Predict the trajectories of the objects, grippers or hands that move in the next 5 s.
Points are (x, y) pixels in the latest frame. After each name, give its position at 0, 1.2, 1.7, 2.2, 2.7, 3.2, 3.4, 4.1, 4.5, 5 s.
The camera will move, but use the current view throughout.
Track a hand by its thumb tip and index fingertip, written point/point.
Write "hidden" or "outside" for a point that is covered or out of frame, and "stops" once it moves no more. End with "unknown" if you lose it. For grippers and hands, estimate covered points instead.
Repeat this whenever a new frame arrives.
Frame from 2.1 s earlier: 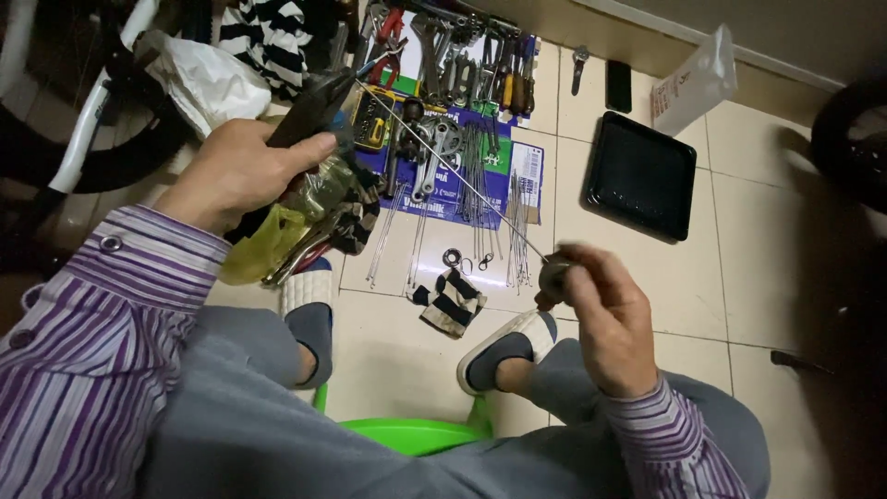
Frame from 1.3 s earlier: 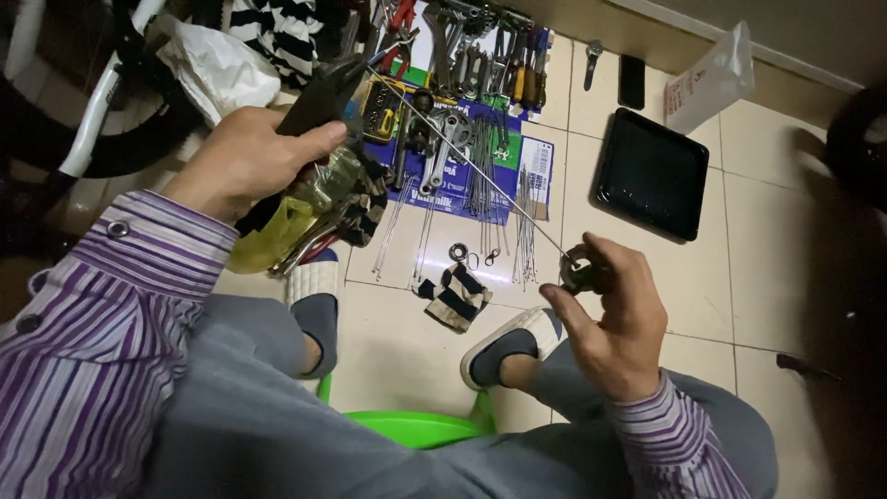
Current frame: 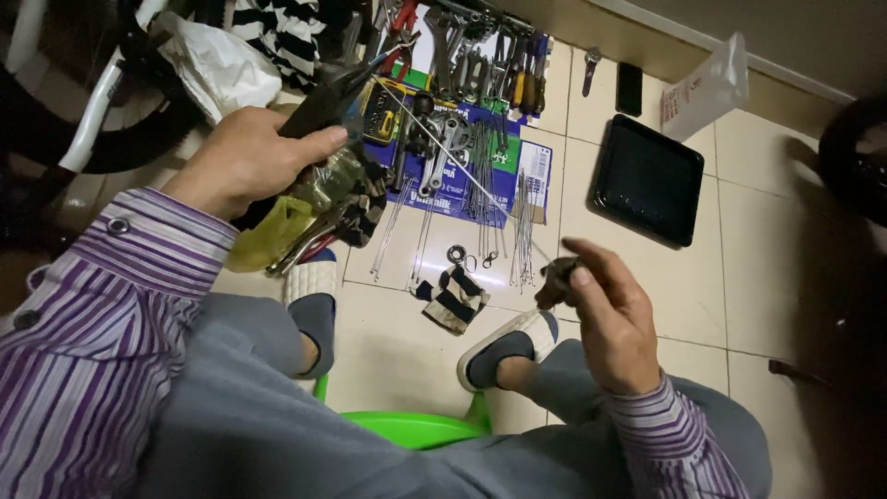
round metal spoke wrench: (561, 273) (572, 272) (573, 268) (561, 273) (574, 286) (573, 271) (567, 283) (570, 279) (569, 279) (612, 288)
thin metal bicycle spoke: (460, 168) (466, 161) (464, 160) (455, 166) (471, 173) (465, 162) (462, 168) (466, 173) (464, 172) (496, 157)
right hand: (581, 275)/(565, 244) (566, 288)/(552, 279) (556, 288)/(586, 233) (564, 277)/(548, 267) (590, 267)/(544, 256) (553, 285)/(568, 242) (595, 261)/(550, 252) (582, 267)/(556, 254) (556, 286)/(567, 252) (621, 285)/(608, 258)

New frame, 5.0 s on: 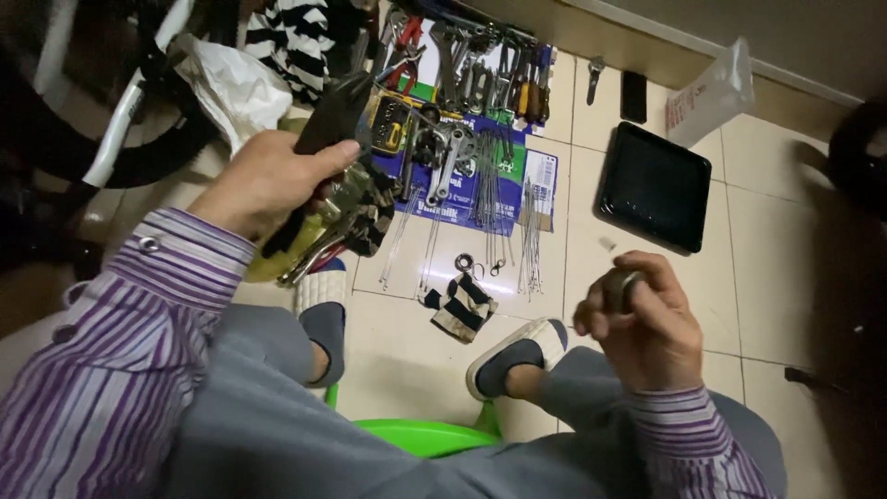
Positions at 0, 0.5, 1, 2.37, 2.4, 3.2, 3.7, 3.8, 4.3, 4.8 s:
dark locking pliers: (327, 123) (434, 297) (430, 352) (412, 364) (411, 362) (418, 352) (426, 354) (430, 356) (435, 354) (427, 350)
thin metal bicycle spoke: (504, 165) (529, 153) (437, 257) (421, 282) (419, 284) (433, 263) (443, 260) (451, 258) (481, 238) hidden
left hand: (358, 151)/(337, 182) (457, 263)/(460, 283) (436, 323)/(437, 339) (439, 365)/(430, 368) (438, 364)/(430, 367) (436, 360)/(421, 354) (436, 367)/(435, 358) (441, 369)/(442, 357) (449, 364)/(444, 358) (442, 367)/(429, 360)
right hand: (629, 288)/(616, 262) (464, 373)/(449, 366) (450, 391)/(450, 395) (436, 385)/(443, 383) (438, 387)/(445, 386) (445, 400)/(445, 391) (443, 295)/(443, 314) (441, 291)/(436, 310) (454, 273)/(449, 277) (488, 212)/(485, 216)

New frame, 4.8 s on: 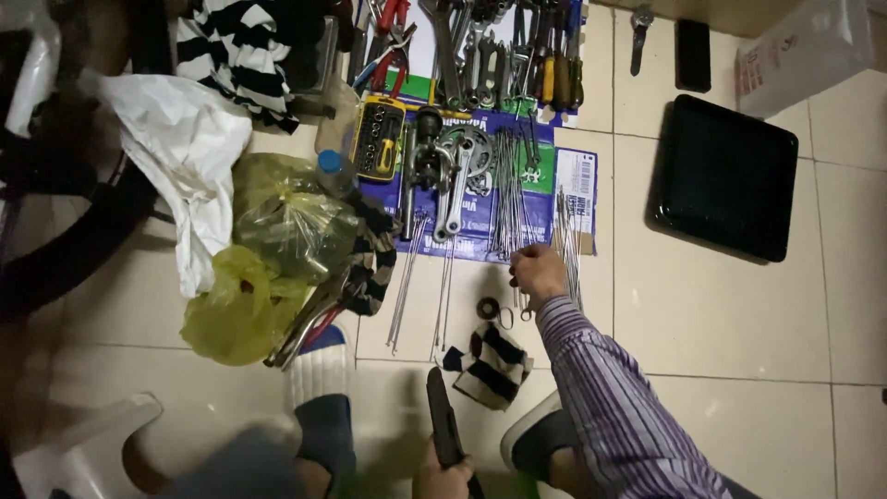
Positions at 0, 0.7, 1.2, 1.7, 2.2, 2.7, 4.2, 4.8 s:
dark locking pliers: (448, 432) (439, 417) (438, 416) (439, 417) (436, 379) (504, 441) (531, 481) (530, 478)
thin metal bicycle spoke: hidden hidden hidden hidden (510, 270) (754, 390) (831, 493) (818, 480)
left hand: (467, 461)/(450, 443) (455, 432)/(449, 430) (458, 436)/(445, 414) (456, 437)/(445, 419) (458, 398)/(446, 384) (538, 487)/(538, 441) outside/(551, 491) outside/(548, 497)
right hand: (514, 257)/(511, 258) (446, 294)/(447, 288) (406, 297)/(409, 299) (410, 295)/(413, 295) (486, 292)/(485, 282) (670, 381)/(683, 389) (714, 449)/(729, 446) (698, 441)/(718, 440)

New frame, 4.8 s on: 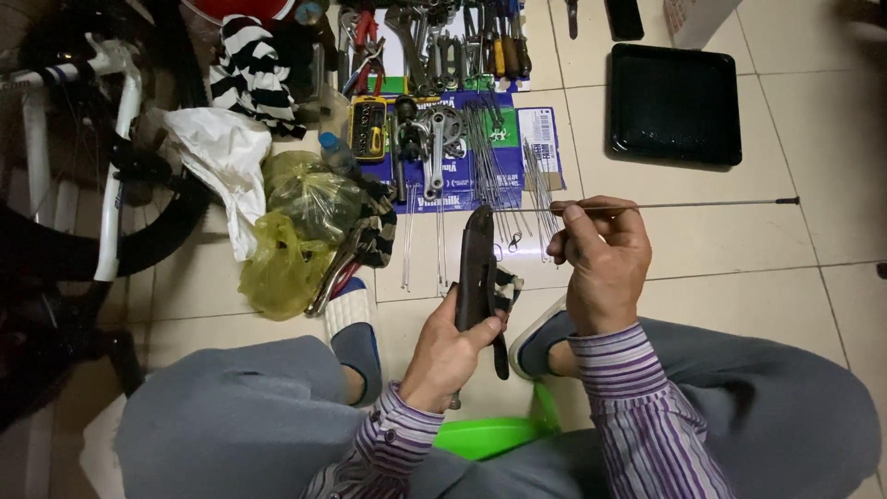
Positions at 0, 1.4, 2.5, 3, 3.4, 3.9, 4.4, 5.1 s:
dark locking pliers: (478, 288) (475, 289) (474, 291) (474, 290) (451, 284) (430, 285) (445, 290) (456, 289)
thin metal bicycle spoke: (644, 204) (637, 204) (634, 207) (630, 206) (582, 179) (540, 168) (548, 188) (568, 200)
left hand: (499, 316)/(496, 302) (496, 313)/(492, 300) (494, 317)/(493, 304) (493, 315)/(491, 305) (474, 291)/(476, 307) (450, 288)/(457, 305) (470, 297)/(470, 302) (480, 292)/(480, 299)
right hand: (569, 207)/(582, 204) (566, 207)/(579, 204) (564, 210)/(576, 205) (563, 209)/(574, 205) (495, 264)/(514, 258) (431, 401)/(459, 326) (443, 400)/(462, 332) (442, 388)/(467, 325)

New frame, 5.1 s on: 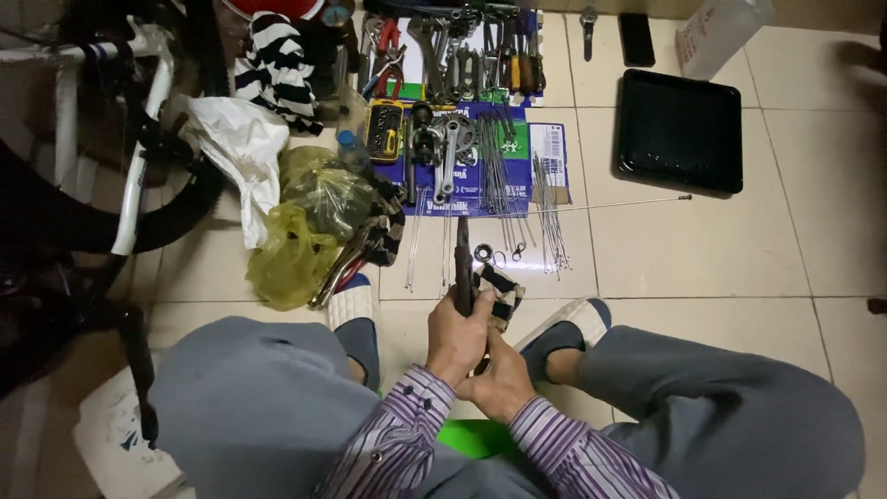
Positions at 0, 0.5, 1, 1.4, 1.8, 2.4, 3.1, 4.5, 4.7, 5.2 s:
dark locking pliers: (464, 287) (471, 281) (426, 232) (300, 162) (326, 170) (341, 171) stops
round metal spoke wrench: hidden hidden (526, 334) (575, 300) (644, 252) (629, 258) (627, 262) (618, 260) (602, 260) (599, 265)
thin metal bicycle spoke: (579, 208) (578, 197) (527, 173) (477, 149) (493, 171) (497, 180) (494, 186) (493, 188) (488, 187) (485, 185)
left hand: (489, 290)/(486, 298) (492, 280)/(490, 292) (452, 251)/(449, 265) (333, 192)/(317, 202) (352, 195)/(333, 221) (367, 195)/(350, 209) (367, 199)/(350, 204) (368, 202)/(354, 200) (367, 203)/(348, 204) (363, 200)/(342, 207)
right hand: (444, 382)/(470, 324) (457, 373)/(479, 318) (500, 336)/(510, 318) (651, 255)/(639, 229) (672, 217)/(619, 235) (661, 232)/(609, 231) (619, 262)/(600, 238) (646, 246)/(606, 232) (630, 255)/(603, 237) (622, 258)/(602, 242)

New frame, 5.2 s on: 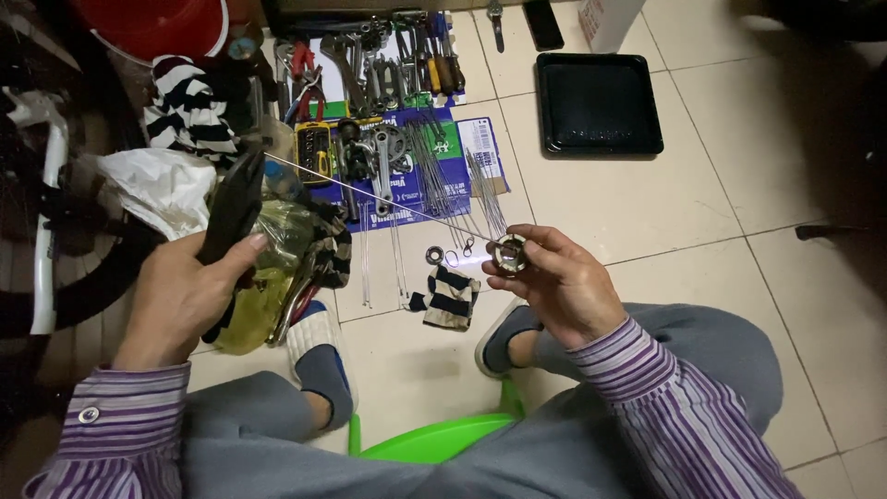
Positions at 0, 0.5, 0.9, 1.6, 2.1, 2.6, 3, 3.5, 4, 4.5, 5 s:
dark locking pliers: (231, 219) (232, 220) (230, 221) (227, 222) (220, 215) (212, 214) (217, 218) (211, 213) (214, 206) (238, 209) (270, 240)
round metal spoke wrench: (510, 255) (511, 255) (511, 259) (509, 258) (511, 258) (506, 266) (502, 269) (490, 276) (507, 271) (515, 266) hidden
thin metal bicycle spoke: (383, 200) (383, 201) (382, 203) (380, 206) (374, 202) (366, 202) (369, 208) (361, 211) (369, 206) (388, 218) (402, 246)
left hand: (259, 238)/(245, 248) (261, 240)/(245, 251) (259, 243)/(243, 258) (255, 242)/(246, 272) (250, 236)/(242, 250) (243, 233)/(236, 257) (242, 237)/(228, 249) (234, 241)/(218, 269) (236, 214)/(222, 269) (262, 223)/(229, 268) (286, 249)/(244, 262)
right hand: (528, 244)/(510, 233) (519, 252)/(509, 230) (515, 254)/(507, 235) (515, 258)/(503, 237) (517, 260)/(506, 235) (506, 278)/(502, 246) (486, 288)/(486, 249) (477, 299)/(478, 261) (495, 259)/(479, 260) (499, 275)/(503, 250) (498, 273)/(494, 262)

